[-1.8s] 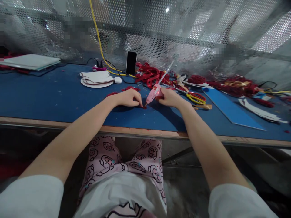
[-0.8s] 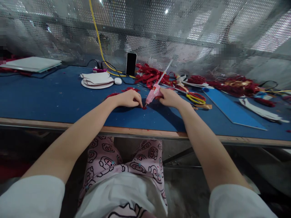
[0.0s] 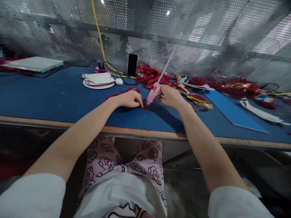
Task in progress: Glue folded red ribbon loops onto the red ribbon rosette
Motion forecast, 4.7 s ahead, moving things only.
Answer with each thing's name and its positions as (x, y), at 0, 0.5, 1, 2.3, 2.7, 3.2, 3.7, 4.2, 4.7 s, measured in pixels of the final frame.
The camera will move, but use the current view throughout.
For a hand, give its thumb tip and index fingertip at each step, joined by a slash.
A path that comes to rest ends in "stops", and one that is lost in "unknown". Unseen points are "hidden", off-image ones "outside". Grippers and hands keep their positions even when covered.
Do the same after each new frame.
pink hot glue gun: (155, 93) (154, 92) (159, 96) (156, 98) stops
small red ribbon piece: (145, 108) (145, 108) (145, 108) (146, 109) (146, 108) (145, 99) (147, 92) (147, 93) (150, 89)
left hand: (137, 104)/(143, 109) (136, 104)/(143, 109) (141, 105)/(145, 106) (144, 106)/(146, 108) (144, 107)/(146, 108) (143, 98)/(143, 100) (145, 91)/(142, 96) (146, 93)/(144, 97) (150, 92)/(149, 91)
right hand: (159, 96)/(158, 93) (160, 95)/(154, 87) (162, 102)/(160, 98) (160, 93)/(156, 92) (160, 93)/(156, 92) (159, 91)/(155, 91) (151, 93)/(150, 92) (150, 94)/(148, 95) (154, 90)/(152, 91)

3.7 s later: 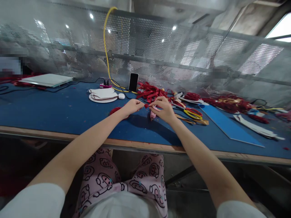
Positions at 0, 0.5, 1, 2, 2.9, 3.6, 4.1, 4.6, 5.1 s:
left hand: (145, 105)/(142, 110) (146, 107)/(144, 111) (150, 107)/(148, 105) (149, 103)/(148, 103) (147, 108)/(148, 107) (144, 110)/(146, 110) (144, 110)/(146, 112) (147, 110)/(146, 112) (145, 113)/(145, 114)
right hand: (150, 108)/(149, 107) (149, 108)/(148, 109) (153, 105)/(152, 106) (150, 106)/(151, 104) (150, 108)/(149, 109) (148, 110)/(148, 111) (147, 110)/(147, 111) (148, 110)/(147, 111) (147, 113)/(145, 113)

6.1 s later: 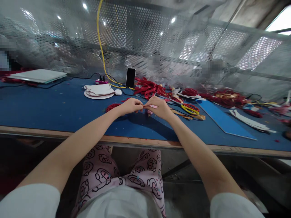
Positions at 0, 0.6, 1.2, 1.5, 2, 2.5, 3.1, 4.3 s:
small red ribbon piece: (144, 107) (146, 104) (147, 102) (146, 102) (145, 100) (146, 103) stops
left hand: (143, 108)/(142, 111) (147, 105)/(145, 107) (148, 103)/(145, 106) (147, 102)/(146, 104) (145, 100)/(144, 103) (147, 102)/(145, 107) stops
right hand: (144, 108)/(144, 109) (146, 104)/(147, 106) (148, 103)/(147, 104) (147, 103)/(147, 104) (149, 101)/(147, 102) (147, 104)/(147, 105) stops

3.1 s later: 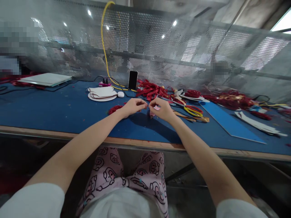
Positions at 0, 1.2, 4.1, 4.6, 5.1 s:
scissors with yellow and red handles: (191, 111) (191, 111) (177, 93) (157, 102) (155, 103)
small red ribbon piece: (148, 105) (149, 106) (141, 96) stops
left hand: (149, 106)/(147, 107) (150, 106)/(147, 109) (145, 96)/(143, 96) (142, 97)/(140, 95) (144, 98)/(142, 99)
right hand: (150, 107)/(150, 107) (150, 106)/(149, 107) (168, 97)/(174, 90) (151, 110)/(154, 99) (150, 111)/(152, 101)

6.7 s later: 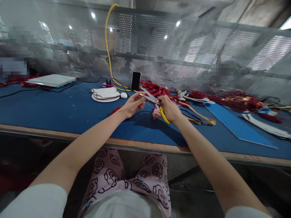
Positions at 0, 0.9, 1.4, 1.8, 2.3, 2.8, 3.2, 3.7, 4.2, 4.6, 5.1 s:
scissors with yellow and red handles: (159, 104) (184, 97) (188, 105) (190, 109) (190, 112) (198, 114) stops
small red ribbon piece: (145, 98) (143, 95) (144, 96) (144, 96) (142, 94) (133, 94) (150, 106) stops
left hand: (148, 96)/(145, 96) (144, 92)/(143, 96) (145, 94)/(143, 99) (145, 96)/(144, 101) (142, 94)/(141, 96) (134, 95)/(134, 96) (152, 107)/(149, 107) (154, 108)/(151, 108) (153, 107)/(152, 108) stops
right hand: (152, 112)/(156, 101) (180, 100)/(189, 94) unknown

